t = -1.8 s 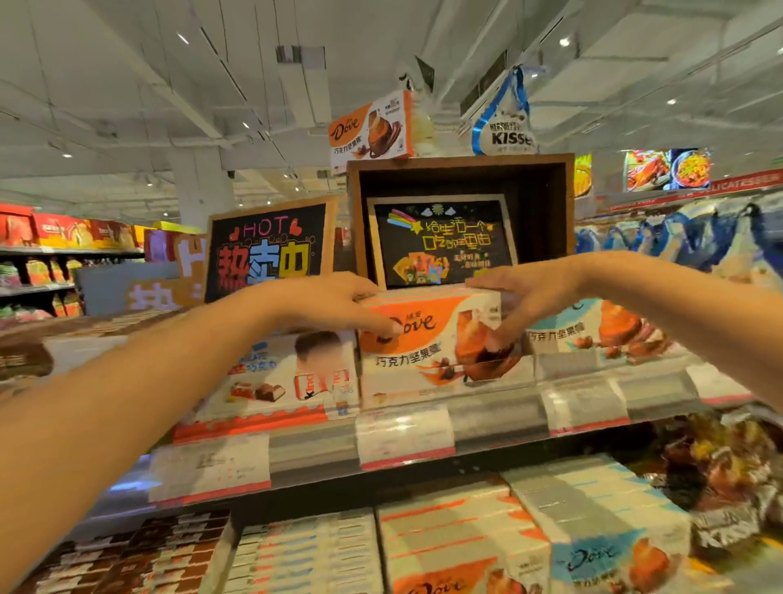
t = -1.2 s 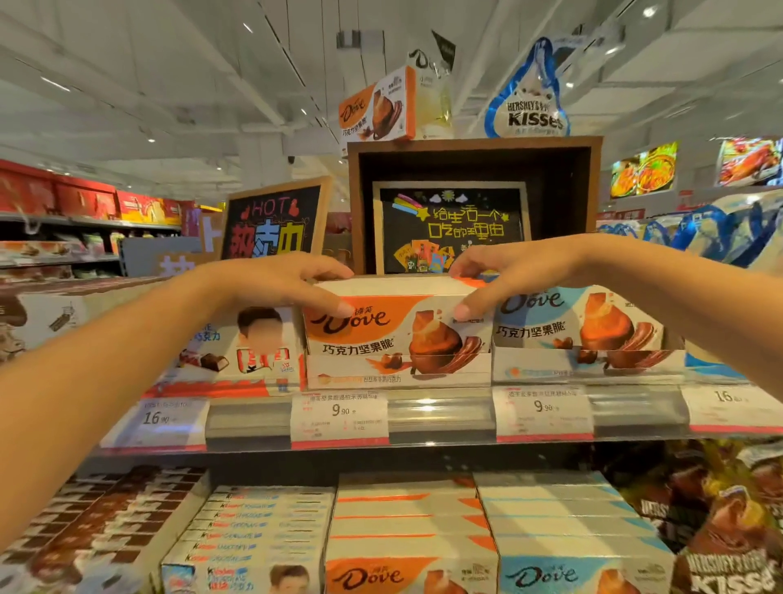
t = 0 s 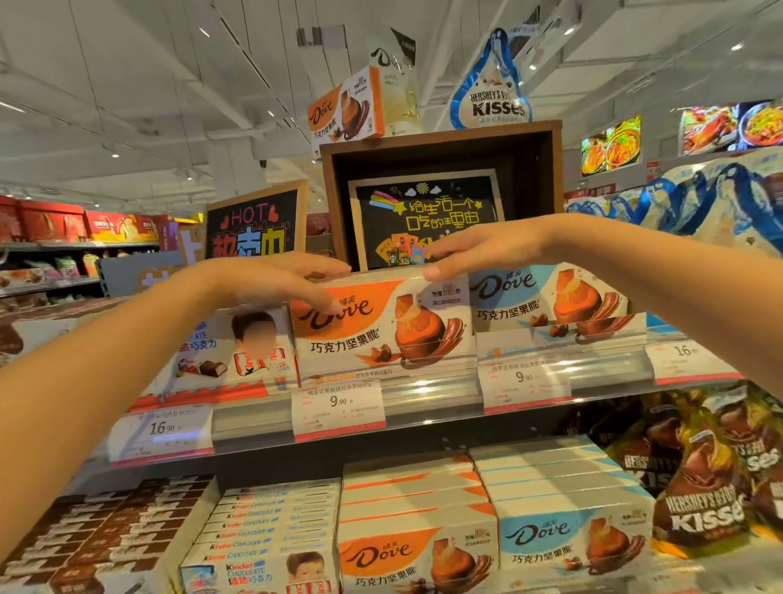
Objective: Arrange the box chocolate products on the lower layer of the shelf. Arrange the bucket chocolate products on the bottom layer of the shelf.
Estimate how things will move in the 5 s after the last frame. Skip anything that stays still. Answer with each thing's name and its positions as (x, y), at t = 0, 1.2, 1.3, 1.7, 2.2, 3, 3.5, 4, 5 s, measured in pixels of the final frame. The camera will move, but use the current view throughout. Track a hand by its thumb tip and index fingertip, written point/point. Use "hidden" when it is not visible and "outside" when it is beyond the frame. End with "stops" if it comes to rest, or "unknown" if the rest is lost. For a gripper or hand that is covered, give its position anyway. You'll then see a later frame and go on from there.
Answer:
orange and white Dove chocolate box: (382, 326) (435, 317) (435, 317) (435, 317) (435, 317) (435, 317) (435, 317) (435, 317) hidden
left hand: (355, 314)/(366, 286) (551, 282)/(492, 289) (551, 287)/(491, 290) (585, 275)/(532, 270) (687, 243)/(655, 227) (679, 258)/(669, 256) (697, 233)/(686, 200) outside outside
right hand: (424, 272)/(418, 265) (586, 289)/(550, 278) (587, 275)/(548, 278) (590, 243)/(558, 231) outside outside outside outside outside

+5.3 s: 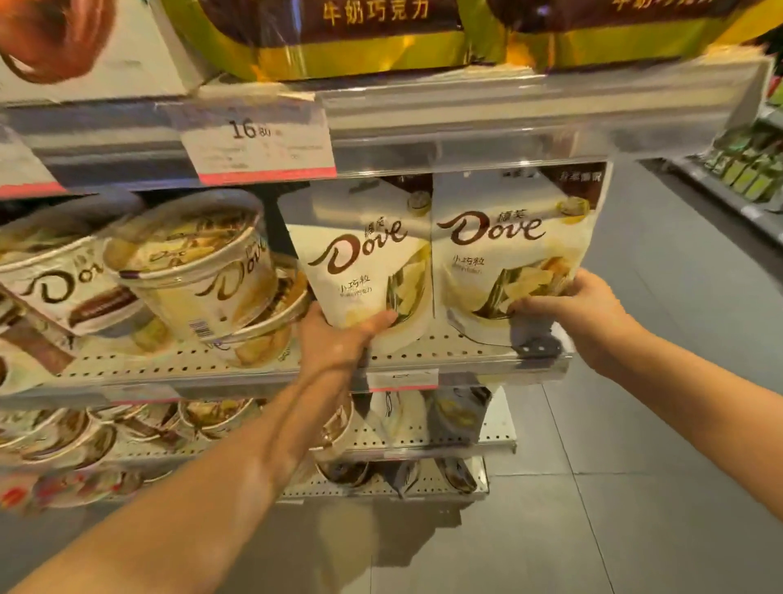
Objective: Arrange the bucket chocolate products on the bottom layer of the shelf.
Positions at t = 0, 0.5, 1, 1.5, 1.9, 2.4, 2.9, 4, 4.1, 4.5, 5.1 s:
white Dove chocolate pouch: (514, 255) (506, 261) (490, 263) stops
cream and yellow Dove chocolate tub: (196, 263) (196, 263) (196, 263) (196, 263) (196, 263) (198, 262) (203, 256) (205, 256) (211, 256) stops
white and brown Dove milk chocolate tub: (61, 269) (61, 269) (61, 269) (61, 269) (61, 269) (75, 256) (70, 259) (69, 255) (65, 253) (65, 253) (57, 264)
cream and yellow Dove chocolate tub: hidden hidden hidden hidden hidden (136, 329) (136, 329) (136, 329) (136, 329) (134, 325) (125, 342)
left hand: (395, 313)/(359, 295) (369, 332)/(367, 311) (360, 335)/(362, 316) (337, 346)/(336, 339) (212, 320)/(225, 283) (85, 299)/(68, 253) (47, 275)/(21, 261) outside (10, 347)/(8, 349) (89, 317)/(97, 327) (76, 336)/(64, 339)
right hand: (506, 306)/(519, 275) (545, 270)/(533, 277) (532, 280)/(516, 282) (524, 304)/(554, 294) (336, 317)/(312, 292) (246, 262)/(238, 242) (185, 290)/(184, 273) (183, 292)/(178, 274) (188, 297)/(180, 274) (179, 303)/(183, 276) (162, 265)/(167, 242)

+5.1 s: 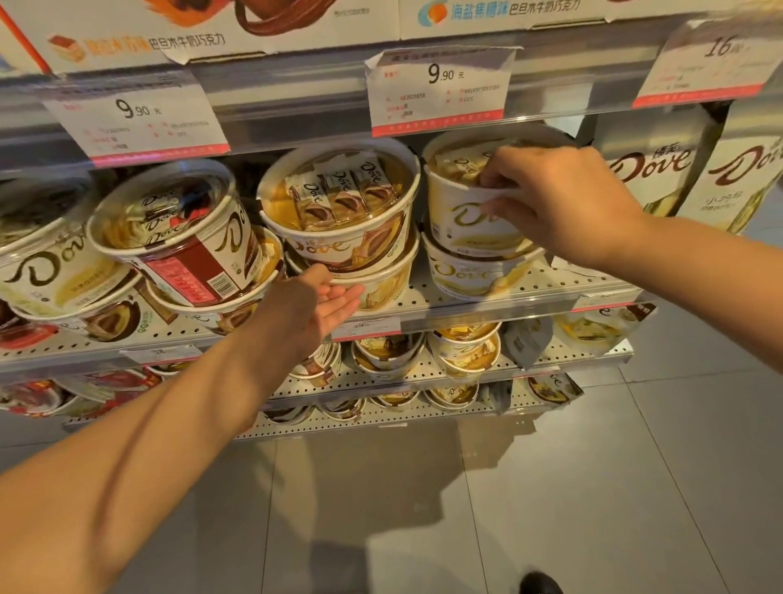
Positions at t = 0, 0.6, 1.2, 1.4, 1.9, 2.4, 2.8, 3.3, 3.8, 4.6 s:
cream and yellow Dove chocolate tub: (489, 190) (496, 191) (491, 193) (497, 191) (496, 194) (510, 191) stops
white and dark red Dove chocolate tub: (177, 233) (177, 233) (177, 233) (177, 233) (177, 233) (177, 233) (170, 241) (153, 240) (145, 243) (167, 235)
cream and yellow Dove chocolate tub: (43, 245) (43, 245) (43, 245) (43, 245) (43, 245) (43, 245) (60, 245) (59, 245) (44, 245) (22, 249)
left hand: (337, 277)/(333, 280) (333, 275)/(337, 279) (346, 257)/(345, 208) (360, 239)/(357, 219) (333, 241)/(343, 212) (156, 276)/(141, 220) (26, 307)/(13, 246) outside outside/(2, 254) (3, 311)/(7, 253)
right hand: (486, 198)/(485, 176) (480, 220)/(472, 182) (488, 253)/(468, 165) (479, 231)/(459, 174) (471, 219)/(454, 183) (285, 253)/(268, 205) (215, 245)/(202, 229) (124, 264)/(128, 238) (165, 275)/(143, 251) (136, 312)/(113, 216)

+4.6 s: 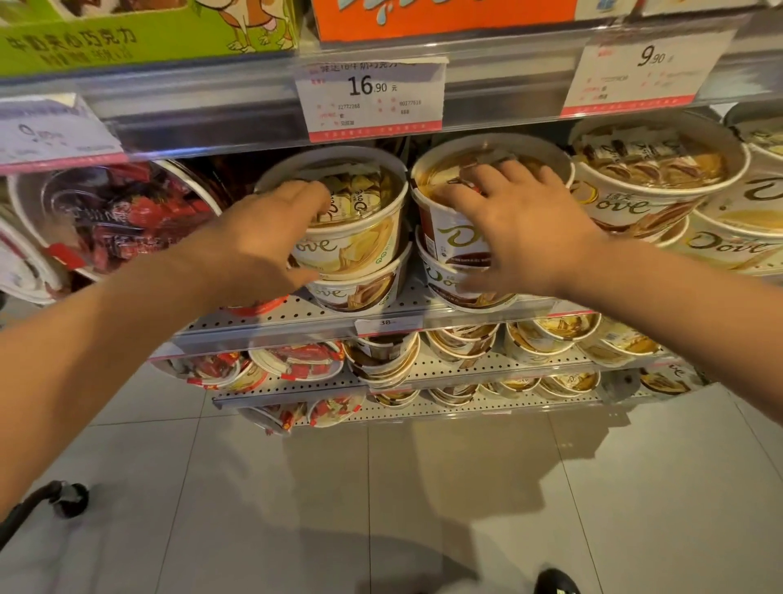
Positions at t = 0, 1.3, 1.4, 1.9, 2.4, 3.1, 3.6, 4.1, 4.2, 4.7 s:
white and brown Dove milk chocolate tub: (655, 171) (655, 171) (655, 171) (655, 171) (655, 171) (626, 167) (625, 174) (613, 177) (619, 178) (628, 186)
white and dark red Dove chocolate tub: (483, 198) (498, 194) (498, 194) (496, 202) (500, 199) (495, 194) (488, 201) (493, 201) stops
white and brown Dove milk chocolate tub: (465, 288) (465, 288) (483, 278) (474, 279) (476, 280) (493, 284) stops
left hand: (319, 271)/(327, 214) (502, 226)/(502, 203) (506, 220)/(506, 209) (455, 228)/(446, 219) (448, 228)/(439, 220) (518, 219)/(520, 171) (496, 227)/(495, 183) (511, 224)/(504, 181) stops
right hand: (453, 274)/(439, 179) (551, 246)/(548, 257) (536, 241)/(529, 258) (539, 250)/(524, 253) (523, 259)/(513, 261) (606, 198)/(600, 143) (646, 218)/(615, 165) (644, 222)/(620, 173) (639, 229)/(636, 189) (532, 270)/(526, 276)

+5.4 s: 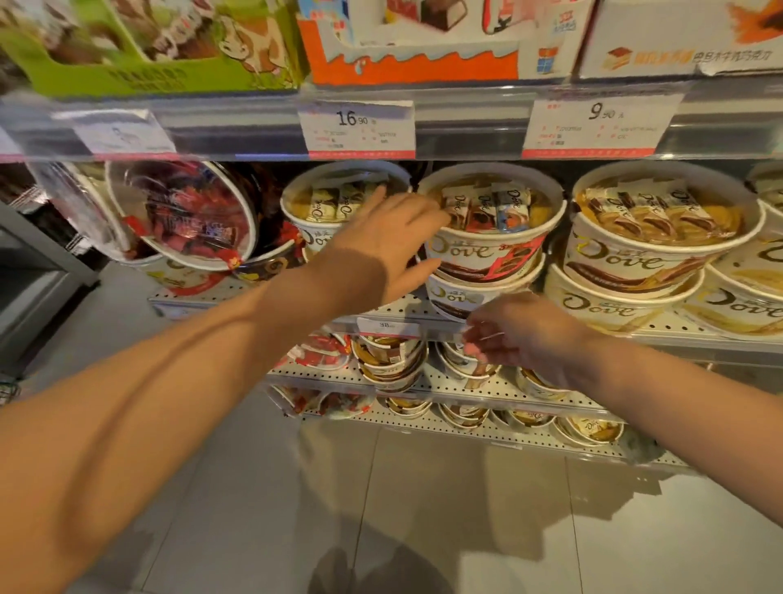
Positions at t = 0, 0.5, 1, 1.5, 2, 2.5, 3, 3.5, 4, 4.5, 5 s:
brown and red Nestle wafer tub: (184, 214) (184, 214) (193, 210) (177, 217) (194, 206) (219, 211) (224, 211) (217, 209) (218, 210) (211, 211) (219, 209)
cream and red Nestle wafer tub: (80, 208) (80, 208) (80, 208) (80, 208) (117, 211) (105, 207) (91, 208) (111, 210) (121, 211) (119, 212) (108, 205)
left hand: (433, 257)/(443, 214) (158, 261)/(149, 270) (166, 246)/(174, 257) (102, 265)/(89, 249) (74, 204)/(77, 206) (48, 170)/(52, 169) (48, 228)/(42, 176) (88, 213)/(97, 176) (102, 200)/(116, 164) (91, 216)/(94, 178) (108, 250)/(124, 257)
right hand: (469, 316)/(464, 324) (244, 222)/(255, 196) (228, 194)/(256, 211) (224, 197)/(232, 208) (240, 171)/(239, 188) (249, 163)/(256, 158) (276, 222)/(262, 168) (203, 218)/(238, 173) (221, 219)/(215, 158) (214, 223)/(214, 165) (268, 263)/(251, 271)

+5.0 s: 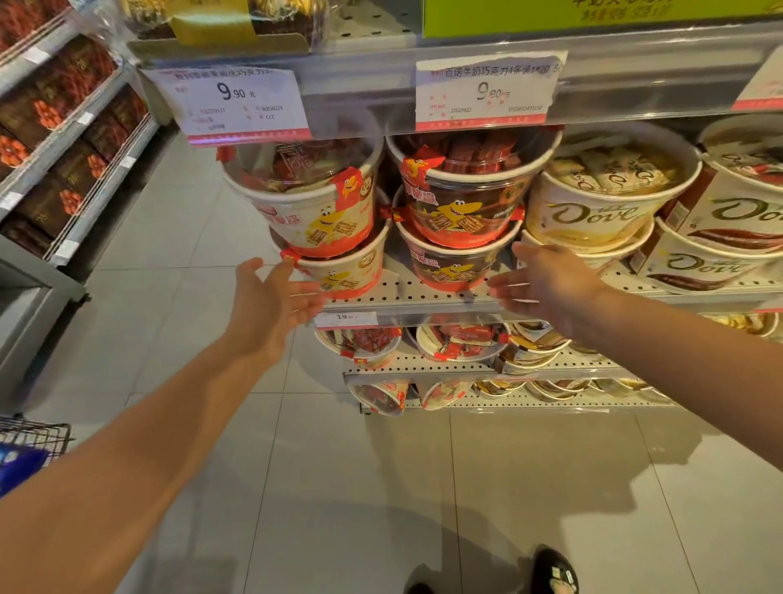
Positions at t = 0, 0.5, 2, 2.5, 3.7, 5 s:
brown and red Nestle wafer tub: (453, 263) (450, 267) (456, 245) stops
cream and red Nestle wafer tub: (460, 340) (460, 340) (460, 340) (460, 328) (448, 314) (437, 320)
left hand: (292, 254)/(282, 261) (299, 260)/(303, 257) (344, 343)/(336, 342) (353, 330)/(324, 327) (382, 340)/(368, 310) (370, 337)/(368, 316)
right hand: (511, 250)/(499, 262) (500, 237)/(491, 250) (470, 360)/(470, 357) (492, 341)/(507, 310) (484, 309)/(482, 304) (448, 331)/(430, 301)

